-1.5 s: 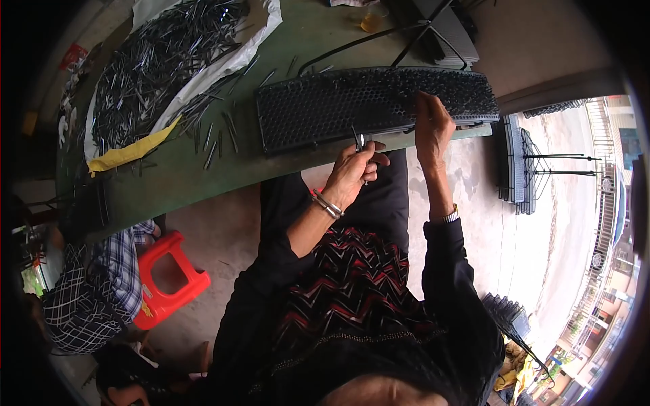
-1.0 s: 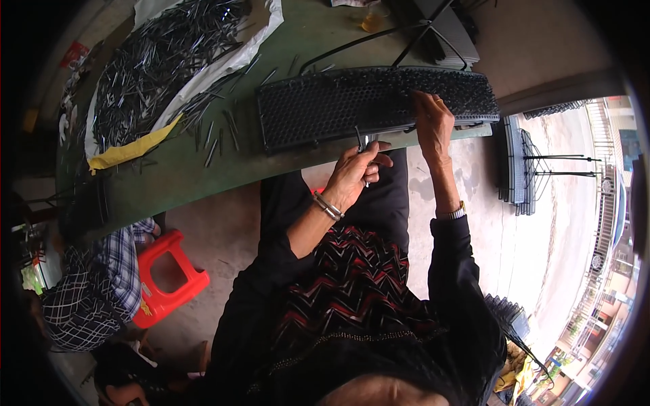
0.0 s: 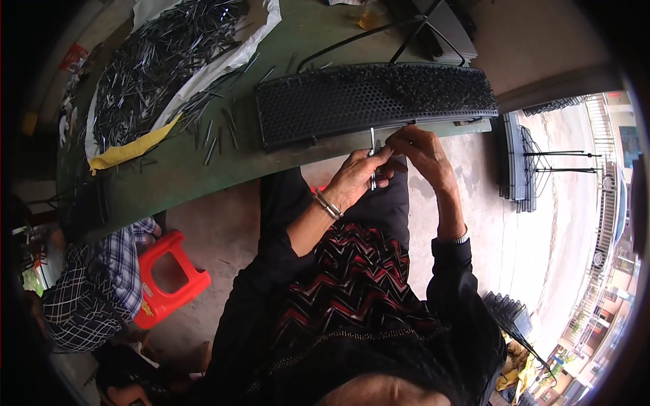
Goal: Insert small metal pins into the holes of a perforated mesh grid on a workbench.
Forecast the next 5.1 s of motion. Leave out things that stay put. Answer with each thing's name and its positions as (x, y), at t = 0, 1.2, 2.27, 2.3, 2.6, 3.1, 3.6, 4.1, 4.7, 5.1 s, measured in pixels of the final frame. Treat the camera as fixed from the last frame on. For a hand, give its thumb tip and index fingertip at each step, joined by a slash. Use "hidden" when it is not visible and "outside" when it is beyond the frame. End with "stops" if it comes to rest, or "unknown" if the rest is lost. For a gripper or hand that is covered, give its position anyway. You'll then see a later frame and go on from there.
small bunch of metal pins: (372, 154) (381, 149) (391, 156) (391, 156) (380, 155) (374, 154) (367, 141) (356, 138) (366, 159) (363, 142)
left hand: (390, 148)/(397, 155) (392, 151)/(401, 170) (403, 161)/(397, 177) (401, 161)/(398, 177) (394, 153)/(399, 167) (389, 158)/(391, 165) (381, 134)/(394, 146) (372, 131)/(383, 135) (372, 143)/(384, 145) (369, 137)/(385, 137)
right hand: (395, 144)/(390, 142) (426, 100)/(425, 98) (404, 139)/(402, 139) (408, 134)/(406, 135) (432, 105)/(433, 105) (404, 122)/(406, 112) (392, 122)/(393, 125) (396, 102)/(396, 102) (398, 80)/(399, 78) (390, 82)/(390, 77)

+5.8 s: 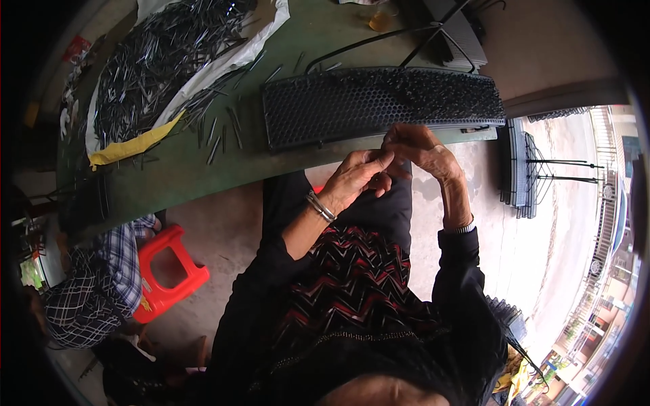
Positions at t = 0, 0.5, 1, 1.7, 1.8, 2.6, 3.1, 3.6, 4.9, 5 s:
left hand: (390, 151)/(400, 165) (381, 150)/(391, 162) (373, 154)/(382, 162) (350, 137)/(364, 151) (311, 120)/(332, 133) (183, 55)/(166, 81) (186, 54)/(152, 66) (173, 57)/(147, 65) (210, 75)/(198, 67) (209, 76)/(199, 70)
right hand: (391, 147)/(390, 149) (421, 90)/(425, 92) (413, 83)/(418, 86) (410, 102)/(410, 86) (394, 101)/(390, 87) (371, 122)/(370, 120) (379, 131)/(374, 126) (377, 136)/(374, 129) (372, 121)/(371, 119) (372, 121)/(369, 118)

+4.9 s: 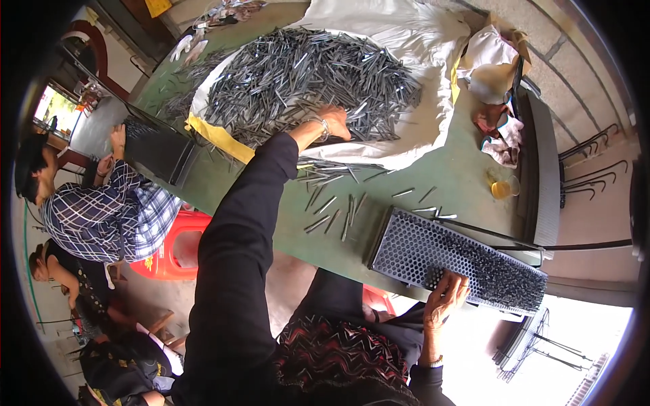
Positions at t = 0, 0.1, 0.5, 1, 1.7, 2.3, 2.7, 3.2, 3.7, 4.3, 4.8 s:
large handful of metal pins: hidden hidden (338, 102) (326, 96) (350, 117) (373, 150) (362, 158) (364, 157) (345, 168) (355, 178) (347, 183)
left hand: (346, 138)/(338, 119) (344, 138)/(337, 122) (337, 114)/(329, 105) (324, 76)/(323, 80) (340, 93)/(341, 99) (370, 123)/(374, 133) (363, 134)/(368, 135) (367, 174)/(363, 161) (365, 181)/(335, 152) (371, 186)/(337, 152) (361, 190)/(353, 175)
right hand: (447, 277)/(447, 275) (447, 277)/(447, 274) (454, 270)/(454, 268) (365, 127)/(367, 125) (361, 118)/(356, 128) (398, 120)/(400, 124) (366, 148)/(368, 144) (339, 158)/(363, 151) (360, 155)/(348, 160) (367, 150)/(357, 155) (359, 166)/(343, 170)

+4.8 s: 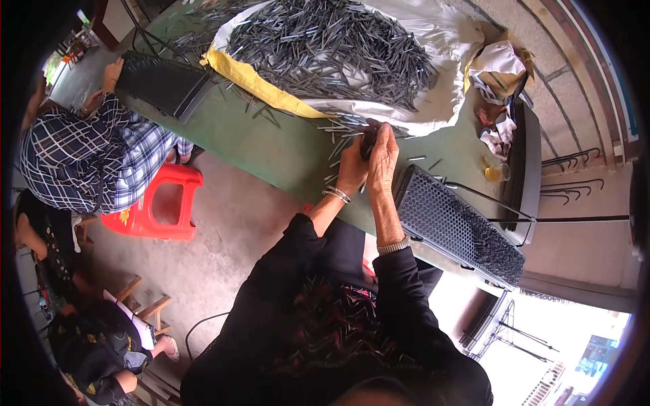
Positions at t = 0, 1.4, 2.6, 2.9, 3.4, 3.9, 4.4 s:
large handful of metal pins: (369, 140) (310, 138) (340, 152) (352, 144) (352, 140) (375, 144) (370, 153)
left hand: (380, 149)/(372, 135) (308, 116)/(306, 122) (344, 137)/(347, 137) (352, 128)/(354, 130) (361, 126)/(363, 129) (382, 156)/(373, 142) (379, 160)/(370, 145)
right hand: (388, 125)/(368, 126) (327, 176)/(347, 158) (359, 137)/(369, 138) (359, 137)/(370, 134) (365, 141)/(366, 137) (399, 128)/(377, 130) (386, 137)/(376, 133)

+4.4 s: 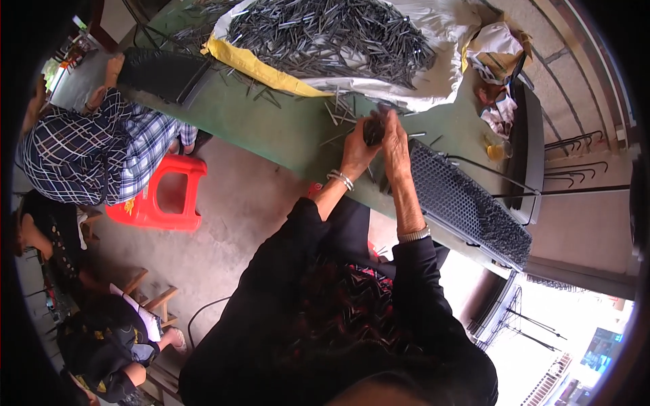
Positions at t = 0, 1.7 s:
large handful of metal pins: (374, 130) (377, 153)
left hand: (383, 138)/(373, 123) (389, 143)/(388, 139)
right hand: (388, 113)/(379, 111) (397, 133)/(400, 131)

